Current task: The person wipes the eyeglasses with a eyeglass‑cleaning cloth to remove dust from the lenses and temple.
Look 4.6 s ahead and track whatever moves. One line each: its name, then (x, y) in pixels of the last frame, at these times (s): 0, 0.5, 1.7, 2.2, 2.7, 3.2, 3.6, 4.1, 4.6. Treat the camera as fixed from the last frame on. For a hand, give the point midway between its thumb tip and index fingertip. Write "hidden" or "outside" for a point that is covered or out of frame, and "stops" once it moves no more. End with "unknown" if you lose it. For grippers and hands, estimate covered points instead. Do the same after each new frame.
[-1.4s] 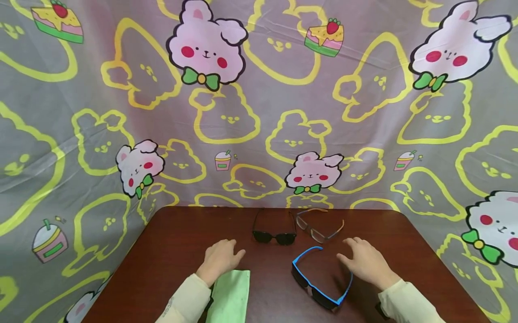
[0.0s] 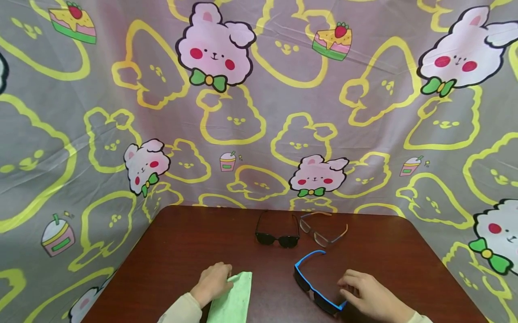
blue-framed sunglasses: (315, 292) (315, 292) (315, 292) (314, 291) (314, 289) (313, 287) (315, 279) (316, 270) (315, 261)
light green cleaning cloth: (232, 298) (233, 298) (233, 297) (233, 297) (234, 298) (234, 298) (236, 297) (239, 291) (242, 283)
left hand: (229, 284) (230, 283) (242, 285) (242, 288) (239, 286) (238, 285) (242, 283) (242, 275) (239, 261)
right hand: (339, 292) (338, 311) (341, 313) (340, 310) (334, 305) (336, 300) (342, 290) (344, 279) (345, 270)

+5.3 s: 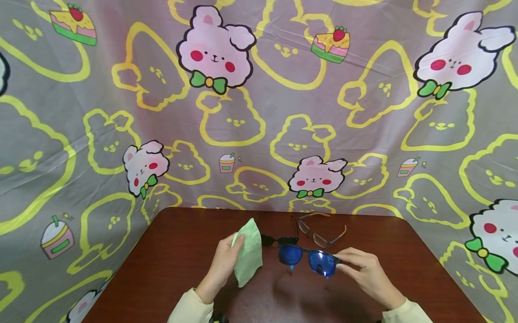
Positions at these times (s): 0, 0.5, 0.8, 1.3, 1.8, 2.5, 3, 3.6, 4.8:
blue-framed sunglasses: (307, 257) (297, 250) (296, 250) (299, 248) (298, 248) (297, 248) (297, 248) (298, 250) (299, 253)
light green cleaning cloth: (248, 252) (259, 261) (263, 252) (270, 249) (274, 247) (278, 247) (281, 246) (281, 247) (273, 246)
left hand: (246, 240) (260, 239) (266, 242) (272, 250) (274, 252) (279, 255) (283, 255) (284, 256) (293, 259)
right hand: (334, 263) (325, 256) (324, 255) (326, 252) (325, 253) (323, 253) (323, 254) (320, 254) (319, 257)

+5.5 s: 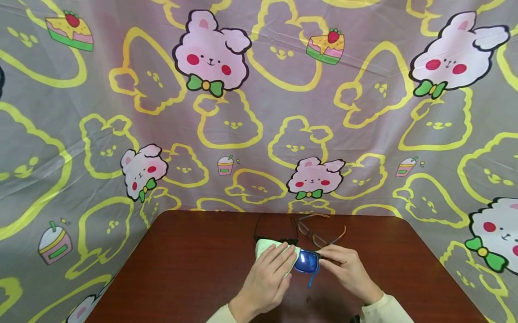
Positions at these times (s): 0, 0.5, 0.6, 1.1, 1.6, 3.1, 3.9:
blue-framed sunglasses: (299, 257) (305, 262) (305, 262) (308, 264) (310, 265) (315, 265) (306, 264)
light green cleaning cloth: (270, 249) (267, 253) (267, 254) (267, 254) (268, 255) (269, 264) (275, 257)

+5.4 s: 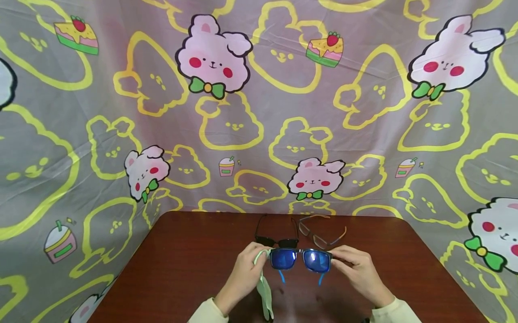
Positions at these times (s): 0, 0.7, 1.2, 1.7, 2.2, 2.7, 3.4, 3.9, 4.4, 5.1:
blue-framed sunglasses: (300, 257) (299, 257) (298, 259) (297, 261) (297, 264) (298, 266) (300, 264) (299, 266) stops
light green cleaning cloth: (264, 285) (267, 283) (268, 283) (268, 282) (271, 278) (271, 271) (273, 265) (267, 271) stops

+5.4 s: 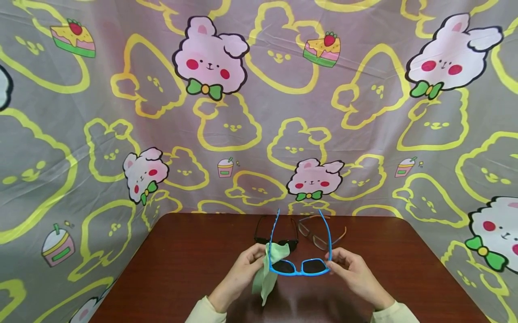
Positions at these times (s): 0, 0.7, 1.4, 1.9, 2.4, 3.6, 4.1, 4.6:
blue-framed sunglasses: (299, 268) (298, 274) (297, 278) (298, 278) (299, 282) (300, 288) (300, 290) (301, 294)
light green cleaning cloth: (267, 272) (268, 278) (267, 278) (267, 280) (266, 283) (264, 281) stops
left hand: (270, 258) (272, 258) (271, 254) (269, 256) (270, 255) (269, 250) (268, 249) (266, 245)
right hand: (326, 262) (323, 263) (322, 266) (322, 266) (323, 268) (322, 273) stops

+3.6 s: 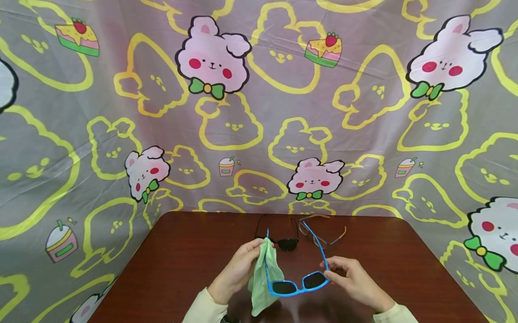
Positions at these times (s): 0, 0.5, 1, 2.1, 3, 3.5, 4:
blue-framed sunglasses: (300, 286) (300, 288) (301, 292) (304, 297) (305, 281) (304, 264) (303, 257)
light green cleaning cloth: (265, 278) (265, 278) (264, 276) (258, 265) (251, 262) (254, 261) (255, 263)
left hand: (269, 248) (269, 247) (267, 243) (259, 237) (252, 236) (258, 239) (261, 241)
right hand: (322, 271) (322, 273) (321, 275) (323, 276) (328, 267) (329, 256) (328, 252)

